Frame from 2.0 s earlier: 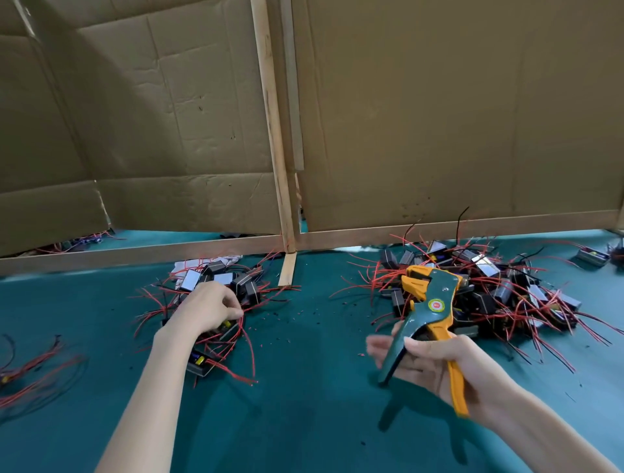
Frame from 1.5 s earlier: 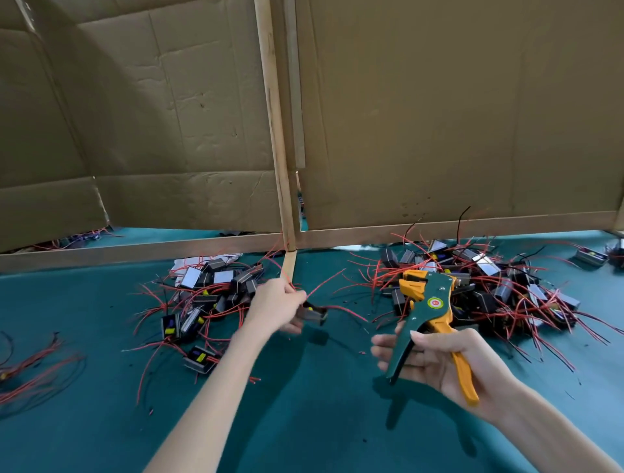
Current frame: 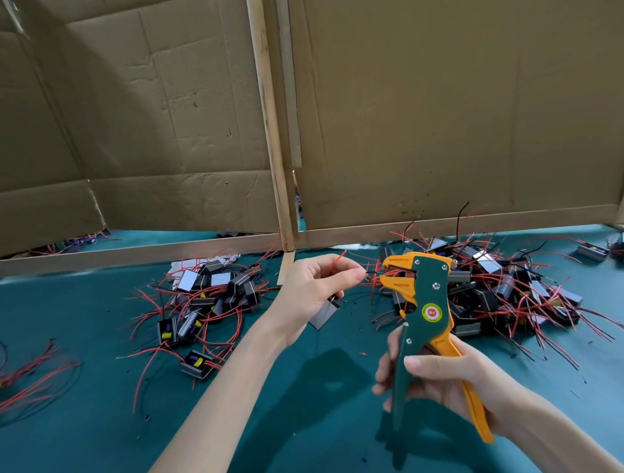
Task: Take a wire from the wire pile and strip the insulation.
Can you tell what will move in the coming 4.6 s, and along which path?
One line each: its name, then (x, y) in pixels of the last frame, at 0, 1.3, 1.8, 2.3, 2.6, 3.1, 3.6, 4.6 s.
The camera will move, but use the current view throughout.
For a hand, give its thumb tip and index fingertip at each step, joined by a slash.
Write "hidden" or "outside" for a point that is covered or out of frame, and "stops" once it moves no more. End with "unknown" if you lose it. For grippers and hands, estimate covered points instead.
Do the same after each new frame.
green and orange wire stripper: (430, 324) (423, 323) (423, 320) (421, 323) (420, 326) (418, 332) (421, 331) (418, 328)
small module with red and black wires: (325, 313) (323, 333) (323, 329) (324, 326) (319, 321) (325, 328) (329, 333) (440, 234)
left hand: (364, 273)/(365, 277) (340, 277)/(345, 284) (343, 310)/(345, 313) (345, 291)/(340, 290) (352, 277)/(354, 281) (364, 286)/(363, 293) (358, 292)/(361, 296) (415, 263)/(424, 224)
right hand: (395, 371)/(383, 354) (393, 373)/(382, 361) (406, 364)/(385, 353) (405, 370)/(384, 357) (407, 381)/(383, 366) (396, 386)/(383, 375) (380, 369)/(398, 389) (396, 366)/(382, 364)

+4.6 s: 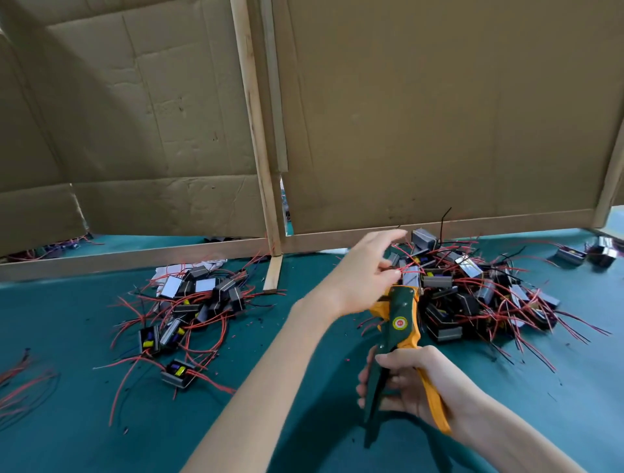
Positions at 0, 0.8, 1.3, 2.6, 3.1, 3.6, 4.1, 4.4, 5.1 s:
small module with red and black wires: hidden hidden hidden (281, 289) (265, 281) (261, 268) (282, 283) (303, 309) (310, 319)
left hand: (397, 269)/(406, 230) (230, 291)/(209, 280) (227, 326)/(221, 304) (269, 271)/(292, 253) (256, 266)/(232, 207) (249, 238)/(208, 168) (273, 238)/(280, 229) (316, 262)/(329, 261) (352, 284)/(354, 288)
right hand: (377, 372)/(364, 371) (377, 369)/(365, 368) (377, 368)/(364, 368) (381, 364)/(365, 363) (382, 362)/(367, 361) (384, 362)/(367, 362) (385, 361)/(368, 359) (381, 367)/(368, 358) (375, 387)/(366, 374)

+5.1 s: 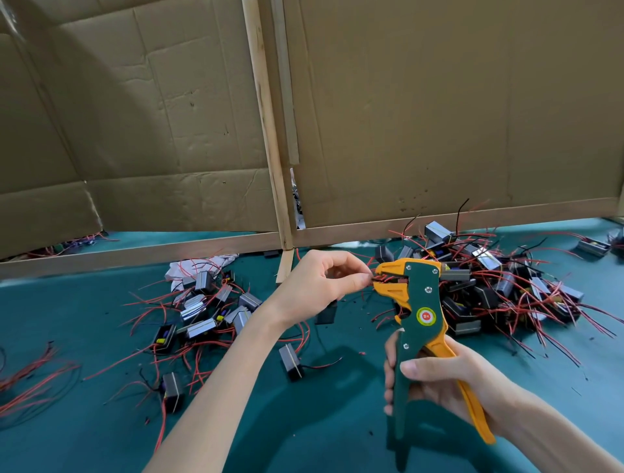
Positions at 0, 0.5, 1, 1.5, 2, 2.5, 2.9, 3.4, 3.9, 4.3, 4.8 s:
green and orange wire stripper: (424, 328) (425, 331) (448, 304) (453, 303) (446, 304) (434, 320) (431, 324) (427, 332) (418, 325) (424, 321) (369, 301)
small module with red and black wires: (327, 312) (324, 314) (327, 331) (330, 347) (337, 317) (328, 308) (325, 299) (321, 288) (317, 277) (439, 236) (439, 236)
left hand: (369, 277)/(372, 281) (364, 281)/(366, 284) (367, 314)/(376, 311) (278, 318)/(320, 308) (345, 288)/(360, 278) (371, 276)/(371, 278) (370, 277)/(374, 277) (365, 281)/(366, 286) (330, 228)/(335, 238) (441, 222)/(441, 191) (370, 308)/(395, 314)
right hand: (396, 379)/(385, 367) (390, 381)/(386, 370) (413, 335)/(403, 326) (422, 327)/(408, 321) (414, 342)/(401, 329) (403, 362)/(391, 354) (401, 369)/(391, 360) (387, 383)/(392, 367) (393, 367)/(380, 362) (403, 354)/(389, 353) (365, 283)/(357, 308)

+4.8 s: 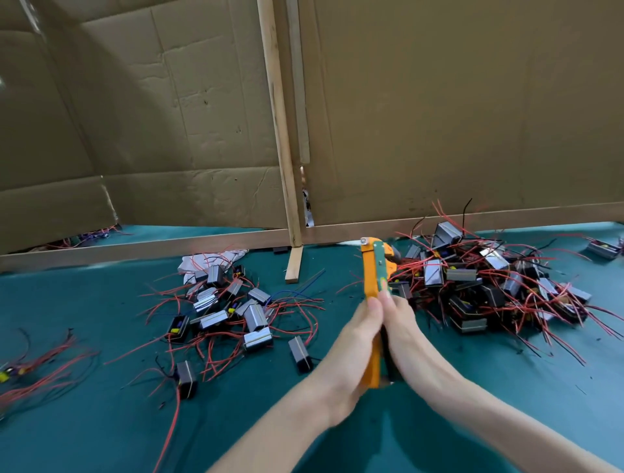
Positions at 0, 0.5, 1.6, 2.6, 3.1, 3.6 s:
green and orange wire stripper: (377, 297) (261, 277) (281, 300) (321, 329) (325, 335) (329, 342)
small module with red and black wires: (300, 354) (300, 354) (368, 353) (424, 345) (420, 354) (415, 355)
left hand: (379, 305)/(402, 311) (244, 270)/(295, 277) (260, 292)/(307, 297) (304, 320)/(358, 358) unknown
right hand: (374, 280)/(365, 305) (341, 353)/(335, 324) (352, 338)/(349, 342) (386, 304)/(395, 330) (393, 303)/(418, 321) (389, 303)/(413, 322)

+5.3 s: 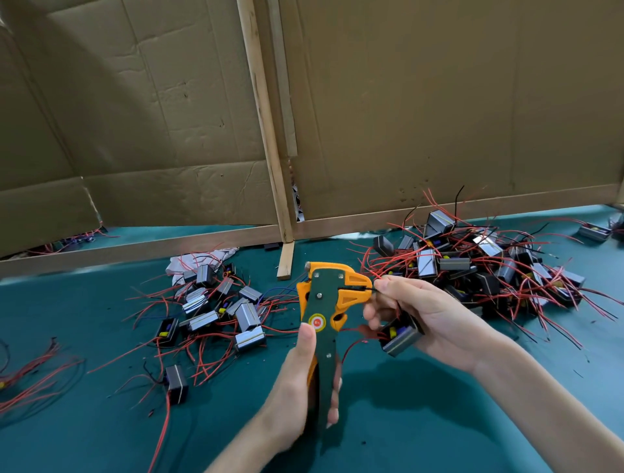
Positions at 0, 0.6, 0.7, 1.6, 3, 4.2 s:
green and orange wire stripper: (318, 334) (290, 316) (286, 319) (271, 303) (196, 304) (184, 297)
small module with red and black wires: (401, 335) (434, 225) (436, 222) (451, 226) hidden hidden
left hand: (305, 323)/(343, 381) (288, 307)/(320, 327) (286, 310)/(312, 330) (253, 294)/(307, 298) (176, 298)/(237, 293) (164, 289)/(231, 285)
right hand: (376, 285)/(384, 303) (441, 186)/(434, 206) (444, 175)/(441, 190) (307, 331)/(293, 324) (395, 261)/(387, 253) (293, 263)/(292, 254)

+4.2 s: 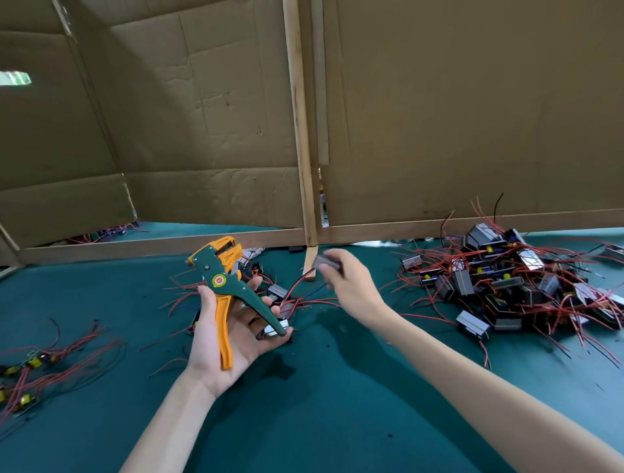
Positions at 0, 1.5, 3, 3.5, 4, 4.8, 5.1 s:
green and orange wire stripper: (224, 290) (272, 305) (330, 334) (331, 335) (333, 336) hidden hidden
small module with blue, brown, red and black wires: (329, 264) (400, 318) (405, 346) (406, 346) (409, 345) (407, 336) (405, 337)
left hand: (208, 281)/(266, 281) (260, 293)/(313, 310) (321, 319)/(367, 345) unknown
right hand: (323, 265)/(321, 257) (390, 300)/(401, 317) (394, 285)/(402, 309) (392, 286)/(407, 311) (386, 291)/(410, 312) (385, 282)/(395, 293) (384, 282)/(390, 293)

